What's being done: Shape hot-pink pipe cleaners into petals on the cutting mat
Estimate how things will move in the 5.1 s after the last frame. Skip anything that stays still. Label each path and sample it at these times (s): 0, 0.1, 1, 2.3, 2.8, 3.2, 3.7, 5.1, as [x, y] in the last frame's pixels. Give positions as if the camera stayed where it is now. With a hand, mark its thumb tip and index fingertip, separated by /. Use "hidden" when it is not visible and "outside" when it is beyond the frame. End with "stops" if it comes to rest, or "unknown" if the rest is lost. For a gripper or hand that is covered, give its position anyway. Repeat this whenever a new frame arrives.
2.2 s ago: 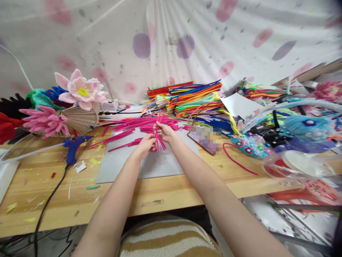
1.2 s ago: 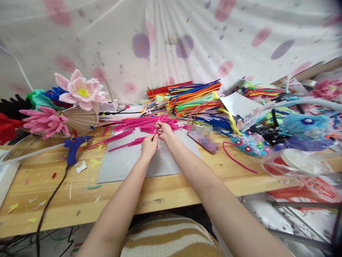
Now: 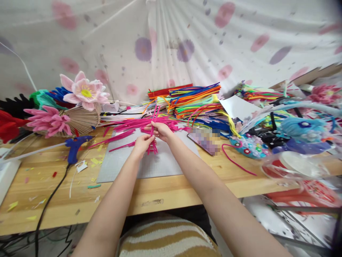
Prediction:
hot-pink pipe cleaner bundle: [152, 134] [150, 134] [145, 137] [145, 138] [147, 137] [145, 137] [148, 136] [140, 128]
left hand: [157, 135]/[156, 138] [154, 134]/[153, 136] [148, 136]/[148, 136] [148, 137]/[146, 136] [150, 138]/[147, 135] [151, 138]/[148, 135] [152, 137]/[149, 139] [137, 111]/[136, 111]
right hand: [151, 122]/[149, 126] [148, 125]/[149, 127] [151, 141]/[149, 140] [148, 139]/[151, 142] [150, 137]/[153, 140] [149, 139]/[152, 136] [154, 135]/[155, 135] [140, 127]/[143, 136]

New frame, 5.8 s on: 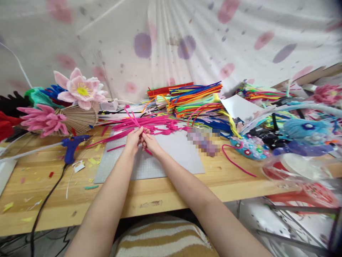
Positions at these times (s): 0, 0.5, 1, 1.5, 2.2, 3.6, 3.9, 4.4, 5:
hot-pink pipe cleaner bundle: [141, 133] [136, 137] [134, 142] [143, 140] [145, 142] stops
left hand: [146, 126]/[147, 130] [136, 130]/[137, 131] [137, 138]/[138, 138] [146, 140]/[147, 139] [147, 143]/[150, 142] [149, 144]/[149, 146] [147, 143]/[149, 141] [146, 143]/[149, 141] [148, 146]/[145, 143]
right hand: [141, 132]/[143, 140] [137, 139]/[139, 149] [146, 149]/[146, 148] [153, 135]/[152, 130] [154, 130]/[156, 129] [147, 148]/[142, 145] [157, 133]/[152, 126] [156, 134]/[159, 131] [150, 145]/[145, 142]

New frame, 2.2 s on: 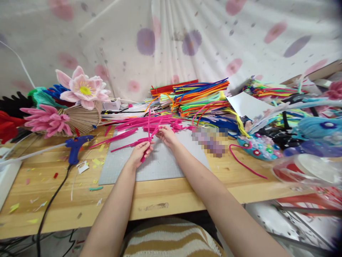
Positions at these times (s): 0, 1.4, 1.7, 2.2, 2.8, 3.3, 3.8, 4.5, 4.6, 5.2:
hot-pink pipe cleaner bundle: [149, 142] [149, 145] [149, 143] [148, 143] [150, 144] [155, 141] [154, 140] [155, 138] [153, 137] [150, 136]
left hand: [151, 143]/[154, 142] [153, 144]/[153, 146] [151, 143]/[153, 142] [150, 144]/[153, 141] [152, 146]/[149, 143] [154, 144]/[155, 148] [152, 142]/[155, 146] [159, 137]/[158, 139] [156, 133]/[155, 136] [152, 135]/[153, 136]
right hand: [158, 130]/[160, 128] [151, 148]/[146, 145] [161, 133]/[156, 126] [160, 133]/[163, 131] [154, 145]/[149, 142] [149, 135]/[151, 138] [158, 121]/[160, 129] [153, 121]/[155, 125] [153, 126]/[156, 124] [154, 136]/[156, 136]

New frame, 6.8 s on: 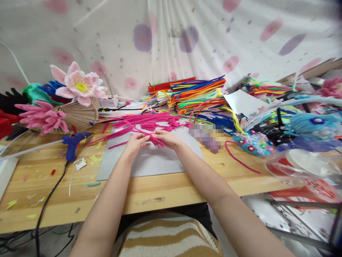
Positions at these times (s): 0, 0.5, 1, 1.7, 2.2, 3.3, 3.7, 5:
left hand: [151, 137]/[150, 137] [148, 129]/[148, 135] [155, 133]/[152, 133] [155, 137]/[153, 142] [156, 130]/[157, 136] [154, 130]/[156, 135] [155, 135]/[157, 139] [151, 145]/[152, 151]
right hand: [152, 136]/[153, 137] [148, 139]/[149, 138] [149, 123]/[152, 127] [154, 119]/[158, 124] [149, 121]/[153, 127] [151, 122]/[152, 126] [154, 124]/[153, 127] unknown

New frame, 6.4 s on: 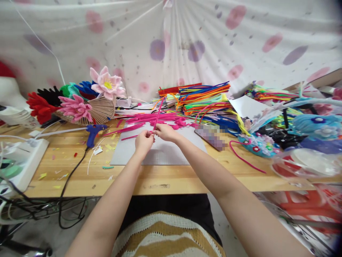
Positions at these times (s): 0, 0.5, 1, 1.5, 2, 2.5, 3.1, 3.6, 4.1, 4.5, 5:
hot-pink pipe cleaner bundle: [153, 132] [152, 129] [148, 129] [152, 127] [151, 126] [151, 125] [149, 123] [150, 132] [155, 127] [154, 129] [151, 133]
left hand: [154, 135]/[153, 136] [154, 129]/[153, 129] [151, 129]/[150, 128] [151, 127]/[152, 129] [153, 126]/[152, 125] [154, 124]/[153, 123] [152, 122]/[152, 124] [148, 125]/[148, 126] [145, 122]/[146, 121] [154, 127]/[156, 127] [151, 129]/[150, 128]
right hand: [153, 132]/[156, 133] [159, 123]/[161, 122] [150, 125]/[153, 127] [153, 123]/[153, 125] [154, 121]/[155, 121] [153, 119]/[154, 121] [150, 119]/[152, 122] [149, 129]/[148, 132] [155, 128]/[156, 129] [154, 126]/[153, 128] [150, 130]/[149, 133]

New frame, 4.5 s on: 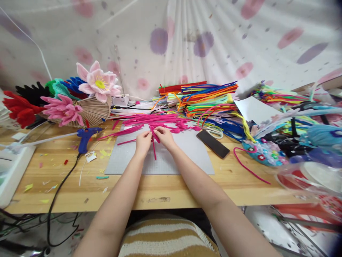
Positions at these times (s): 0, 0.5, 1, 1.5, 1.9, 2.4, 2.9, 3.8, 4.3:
left hand: [153, 132]/[155, 131] [150, 134]/[148, 132] [150, 130]/[149, 130] [143, 125]/[147, 128] [148, 129]/[148, 130] [148, 128]/[149, 129] [149, 129]/[147, 132] [151, 130]/[151, 132] [151, 129]/[152, 130]
right hand: [153, 131]/[153, 132] [149, 135]/[148, 138] [148, 136]/[149, 142] [150, 136]/[151, 141] [150, 137]/[151, 143] [153, 135]/[155, 140] [151, 134]/[154, 141] stops

